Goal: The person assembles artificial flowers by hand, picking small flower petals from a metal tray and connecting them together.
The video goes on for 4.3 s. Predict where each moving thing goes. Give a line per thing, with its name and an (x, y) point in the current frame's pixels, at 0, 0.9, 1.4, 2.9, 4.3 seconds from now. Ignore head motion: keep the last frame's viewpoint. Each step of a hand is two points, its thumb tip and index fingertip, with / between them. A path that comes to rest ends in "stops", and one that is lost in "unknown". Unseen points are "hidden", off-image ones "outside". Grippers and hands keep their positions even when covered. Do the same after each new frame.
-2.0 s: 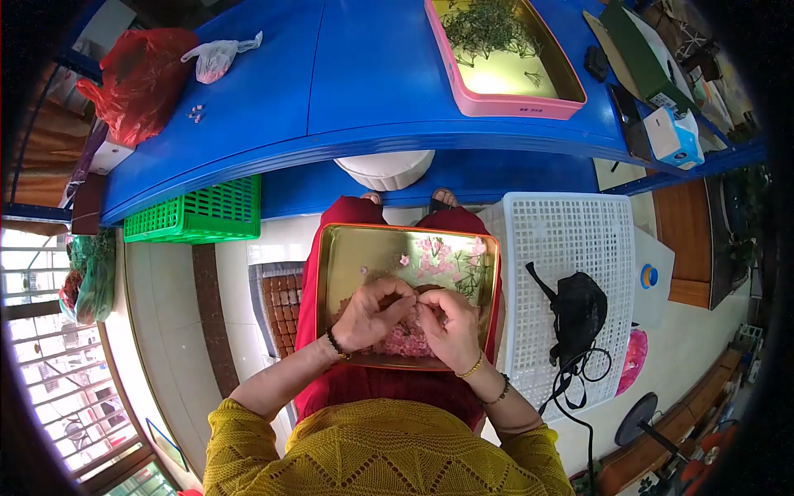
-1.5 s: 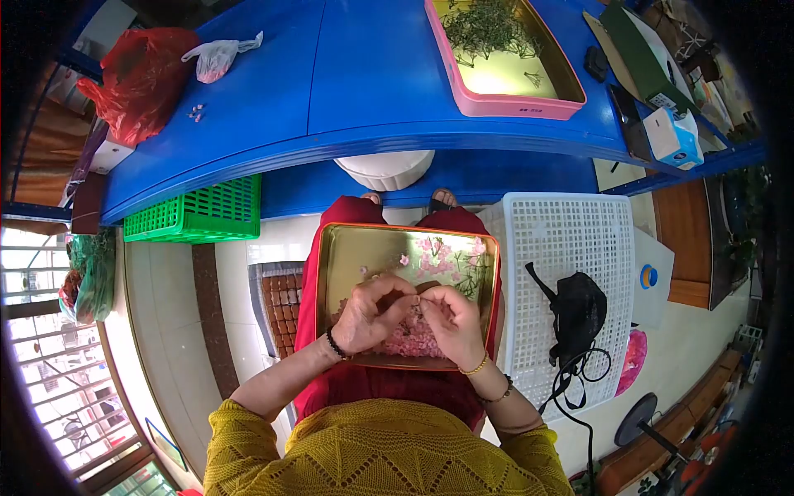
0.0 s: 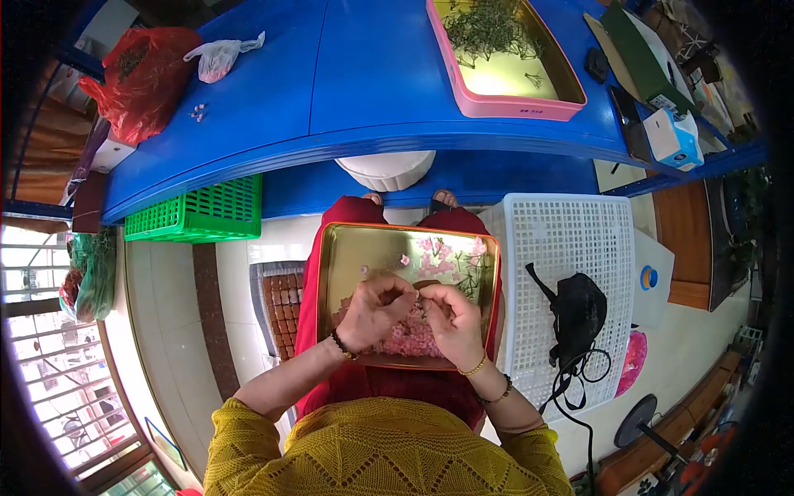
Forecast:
left hand: (412, 297)/(413, 297) (408, 298)/(413, 301) (414, 301)/(417, 304) (402, 309)/(405, 308) (406, 283)/(405, 280)

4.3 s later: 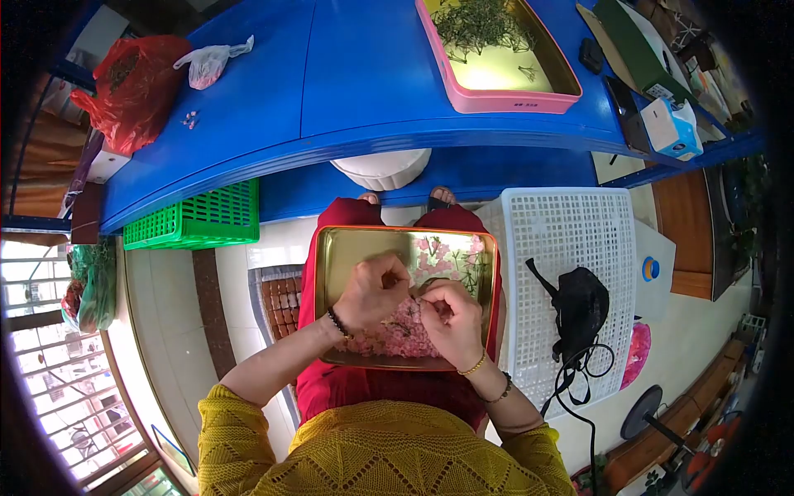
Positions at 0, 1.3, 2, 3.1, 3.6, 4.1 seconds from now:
left hand: (403, 285)/(402, 282) (415, 301)/(421, 282) (414, 303)/(416, 299) (416, 307)/(418, 302) (413, 304)/(413, 302) (410, 307)/(410, 304)

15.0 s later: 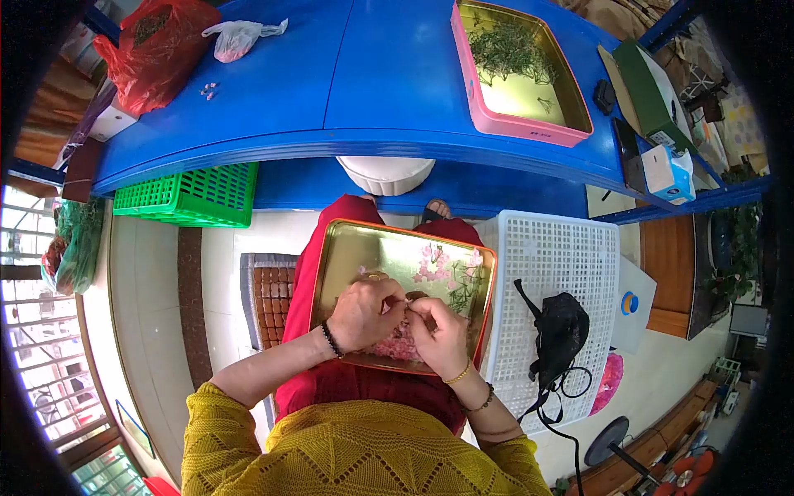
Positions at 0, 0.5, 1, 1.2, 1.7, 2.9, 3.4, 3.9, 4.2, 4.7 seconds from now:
pink artificial flower sprig: (404, 316) (404, 315) (404, 317) (406, 315) (408, 317) (430, 301) (432, 294) (433, 282) (368, 206) (219, 91)
left hand: (398, 305)/(398, 299) (397, 307)/(399, 304) (402, 310)/(403, 308) (402, 309)/(405, 303) (403, 311)/(406, 305) (415, 313)/(418, 309) (433, 312)/(434, 296) (426, 300)/(429, 292) (359, 218)/(360, 222) (318, 176)/(328, 173)
right hand: (412, 314)/(415, 307) (412, 313)/(414, 308) (408, 317)/(412, 314) (410, 315)/(413, 313) (412, 313)/(414, 313) (437, 302)/(436, 286) (441, 301)/(446, 279) (436, 304)/(441, 285) (433, 303)/(431, 295) (423, 305)/(424, 295)

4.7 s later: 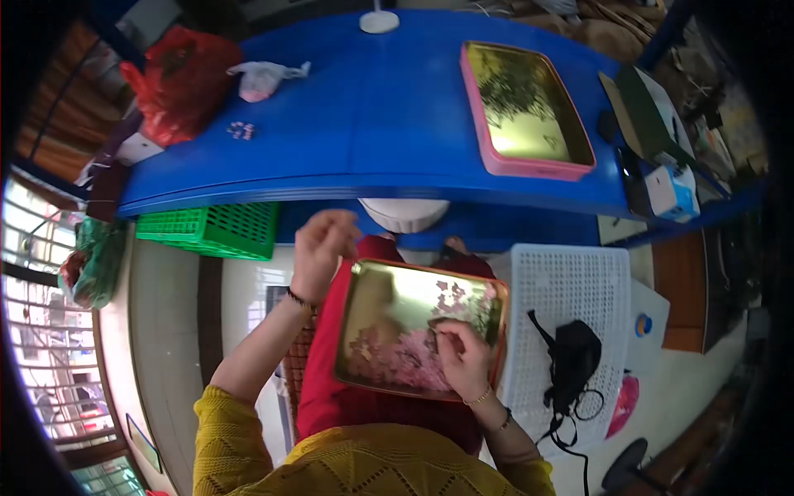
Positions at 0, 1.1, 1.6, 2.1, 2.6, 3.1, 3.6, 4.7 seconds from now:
green artificial flower stem: hidden (461, 298) (437, 330) (434, 339) (439, 347) (424, 349) (423, 351) (435, 356)
left hand: (346, 219)/(353, 216) (398, 384)/(394, 379) (412, 354)/(415, 347) (429, 338)/(432, 336) (428, 351)/(432, 348) (418, 343)/(421, 340) (418, 344)/(419, 341) (426, 329)/(426, 325)
right hand: (440, 336)/(442, 326) (461, 295)/(468, 299) (439, 337)/(445, 340) (437, 341)/(437, 338) (442, 332)/(439, 329) (428, 343)/(428, 342) (424, 349)/(426, 348) (442, 351)/(446, 353)

